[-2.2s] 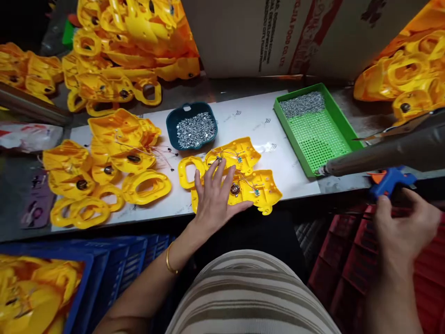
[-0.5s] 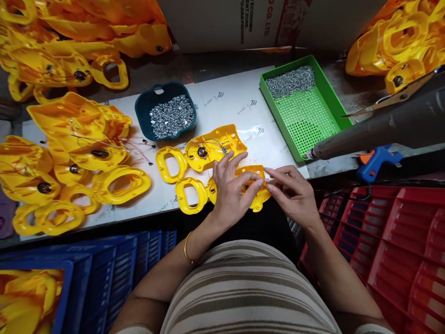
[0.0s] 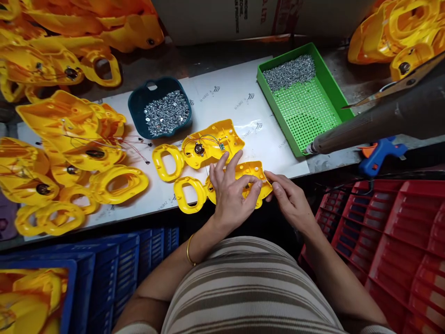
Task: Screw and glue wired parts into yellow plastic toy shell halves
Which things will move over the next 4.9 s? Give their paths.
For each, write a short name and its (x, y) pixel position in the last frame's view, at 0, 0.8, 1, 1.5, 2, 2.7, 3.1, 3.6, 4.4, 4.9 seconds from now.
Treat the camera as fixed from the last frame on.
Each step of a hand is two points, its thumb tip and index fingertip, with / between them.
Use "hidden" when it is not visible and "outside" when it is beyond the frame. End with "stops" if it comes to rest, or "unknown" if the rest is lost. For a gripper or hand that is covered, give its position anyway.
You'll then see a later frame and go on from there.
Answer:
yellow toy shell half: (229, 185) (222, 191) (221, 190) (222, 191) (221, 201) (220, 192) stops
yellow toy shell half: (207, 146) (207, 146) (207, 146) (207, 146) (207, 146) (207, 146) (205, 149) (206, 156) (207, 152) (210, 152)
left hand: (259, 182)/(257, 185) (251, 187)/(251, 192) (251, 187)/(251, 192) (250, 187)/(250, 193) (249, 199)/(248, 200) (253, 187)/(250, 163) (189, 150)/(184, 144) (191, 152)/(194, 151) (212, 140)/(214, 134) (228, 140)/(230, 145)
right hand: (272, 185)/(262, 174) (259, 187)/(248, 175) (258, 187)/(247, 175) (259, 188)/(248, 178) (252, 199)/(247, 188) (251, 179)/(248, 173) (214, 134)/(210, 134) (189, 140)/(188, 136) (224, 130)/(228, 131) (241, 133)/(238, 133)

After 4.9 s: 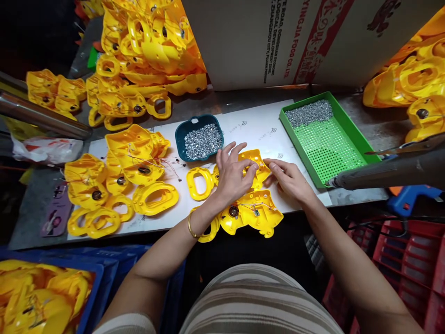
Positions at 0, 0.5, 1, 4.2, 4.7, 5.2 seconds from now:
right hand: (267, 162)/(262, 160) (265, 165)/(259, 161) (256, 164)/(254, 168) outside outside unknown

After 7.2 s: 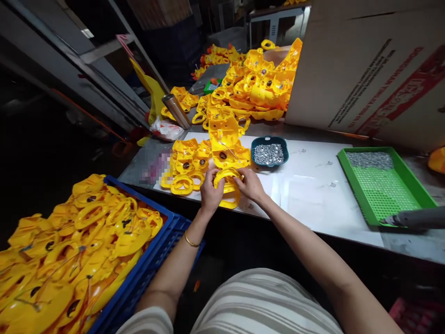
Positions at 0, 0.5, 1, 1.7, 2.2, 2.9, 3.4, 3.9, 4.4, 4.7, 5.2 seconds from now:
yellow toy shell half: (225, 148) (281, 158) (337, 196) (342, 191) (342, 191) (342, 191) (338, 192) (335, 189) (334, 197) stops
yellow toy shell half: (234, 172) (236, 165) (271, 178) (308, 187) (314, 185) stops
small round speaker with wires: (223, 156) (271, 169) (330, 202) (336, 199) (332, 201) (335, 200) (332, 196) (330, 192) (327, 198) stops
small round speaker with wires: hidden (238, 177) (268, 186) (298, 194) stops
left hand: (222, 178)/(219, 170) (234, 190)/(223, 176) (258, 202)/(250, 193) (286, 206)/(284, 198) (334, 204)/(329, 203) (342, 204)/(334, 206) (329, 184)/(333, 181) (329, 194)/(328, 185) (320, 197)/(326, 194) (319, 199)/(323, 196) (324, 200)/(324, 195)
right hand: (234, 178)/(233, 174) (281, 191)/(277, 186) (344, 227)/(340, 216) (339, 199)/(335, 200) (341, 202)/(339, 197) (341, 206)/(340, 200) (334, 199)/(334, 196) (335, 194)/(332, 190) (330, 200)/(330, 200) (331, 203)/(331, 200) (329, 203)/(326, 199)

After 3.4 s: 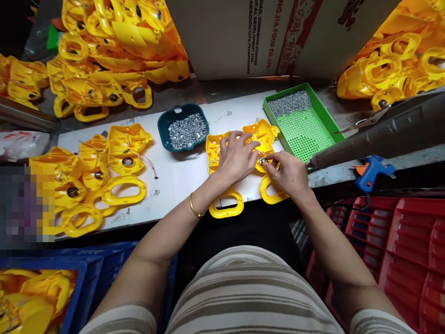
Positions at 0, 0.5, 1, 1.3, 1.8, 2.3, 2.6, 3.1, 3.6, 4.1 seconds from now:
yellow toy shell half: (265, 156) (264, 152) (264, 162) stops
left hand: (255, 151)/(260, 145) (259, 160)/(257, 150) (252, 167)/(257, 160) (251, 170)/(256, 164) (255, 169)/(256, 163) (255, 166)/(256, 161) (252, 166)/(253, 163) (255, 166)/(256, 160) (259, 194)/(250, 189) (256, 194)/(251, 190)
right hand: (265, 163)/(265, 159) (264, 158)/(263, 153) (261, 166)/(263, 164) (263, 169)/(264, 164) (261, 170)/(260, 164) (261, 168)/(263, 171) (291, 183)/(287, 175) (285, 175)/(281, 172) (266, 177)/(262, 174) (264, 180)/(262, 179)

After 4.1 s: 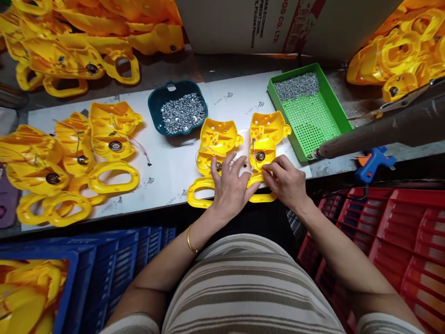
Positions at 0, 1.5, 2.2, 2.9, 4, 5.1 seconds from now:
yellow toy shell half: (214, 160) (213, 163) (218, 172) (219, 168) (219, 170) (214, 167)
left hand: (257, 183)/(251, 179) (209, 174)/(205, 160) (221, 187)/(200, 162) (220, 178)/(206, 152) (216, 177)/(215, 155) (212, 178)/(205, 157)
right hand: (265, 169)/(263, 168) (222, 170)/(221, 166) (222, 175)/(227, 173) (225, 174)/(227, 172) (224, 171)/(222, 169) (249, 170)/(248, 166)

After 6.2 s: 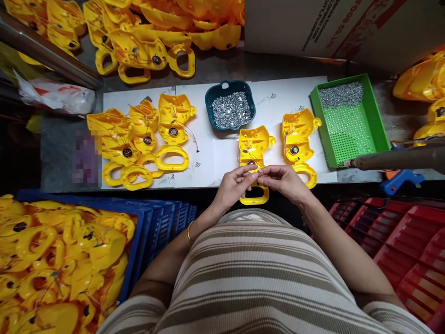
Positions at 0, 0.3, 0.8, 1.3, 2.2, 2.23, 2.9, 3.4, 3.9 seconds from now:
left hand: (257, 173)/(257, 168) (258, 169)/(255, 171) (262, 174)/(262, 174) (260, 174)/(257, 177) (247, 176)/(236, 155) (248, 177)/(237, 155) (254, 182)/(256, 178) (252, 182)/(255, 179) (239, 176)/(238, 169)

